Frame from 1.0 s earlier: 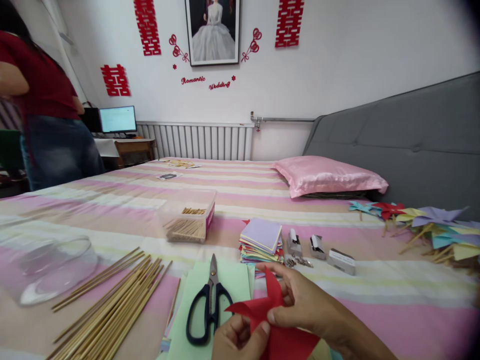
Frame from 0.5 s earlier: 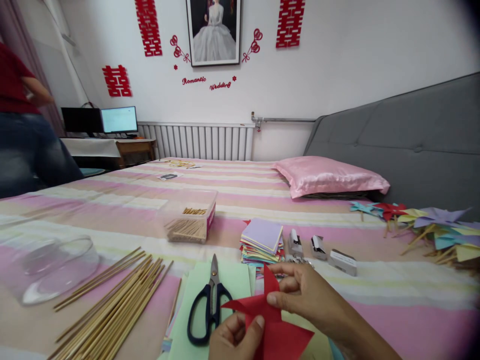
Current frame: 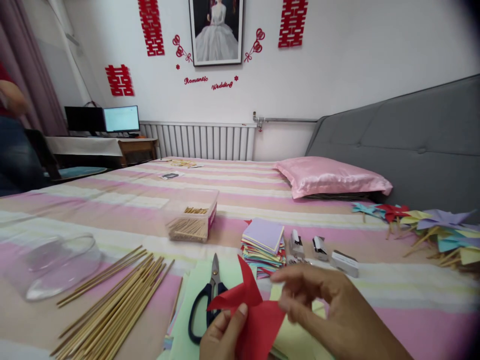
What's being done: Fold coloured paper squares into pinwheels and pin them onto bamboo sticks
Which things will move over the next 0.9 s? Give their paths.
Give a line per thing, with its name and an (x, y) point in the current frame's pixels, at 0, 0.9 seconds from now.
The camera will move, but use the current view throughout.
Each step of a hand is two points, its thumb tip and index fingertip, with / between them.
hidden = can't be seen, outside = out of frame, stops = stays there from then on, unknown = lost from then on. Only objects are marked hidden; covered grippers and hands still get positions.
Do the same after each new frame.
red paper pinwheel: (251, 311) (242, 306)
right hand: (282, 301)/(269, 283) (252, 330)/(248, 337)

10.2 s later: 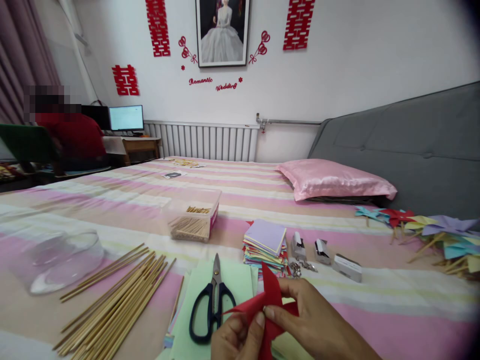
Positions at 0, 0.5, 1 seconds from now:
right hand: (270, 310)/(254, 300) (276, 320)/(256, 307) (268, 305)/(256, 294)

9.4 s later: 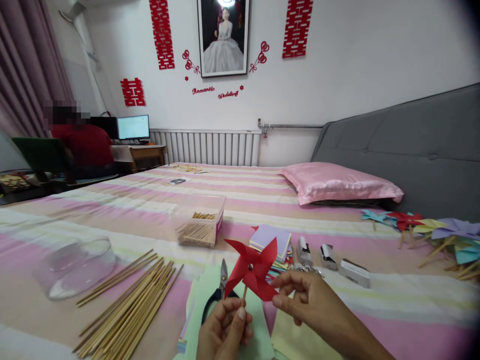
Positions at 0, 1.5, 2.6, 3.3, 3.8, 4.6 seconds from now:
red paper pinwheel: (251, 267) (275, 316) (281, 313) (282, 311) (283, 311) (295, 310)
bamboo stick: hidden outside outside outside outside (289, 358)
right hand: (272, 297)/(271, 290) outside outside outside outside outside

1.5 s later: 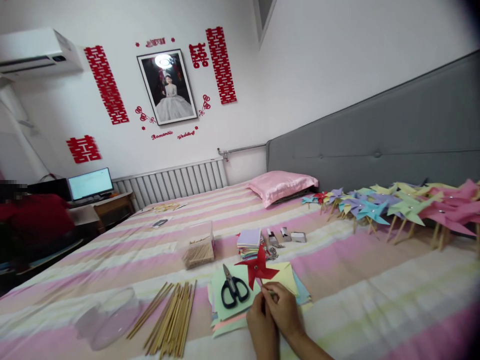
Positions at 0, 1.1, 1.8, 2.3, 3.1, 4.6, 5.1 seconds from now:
red paper pinwheel: (257, 267) (260, 265) (261, 265) (261, 265) (265, 261) (264, 263) (261, 266)

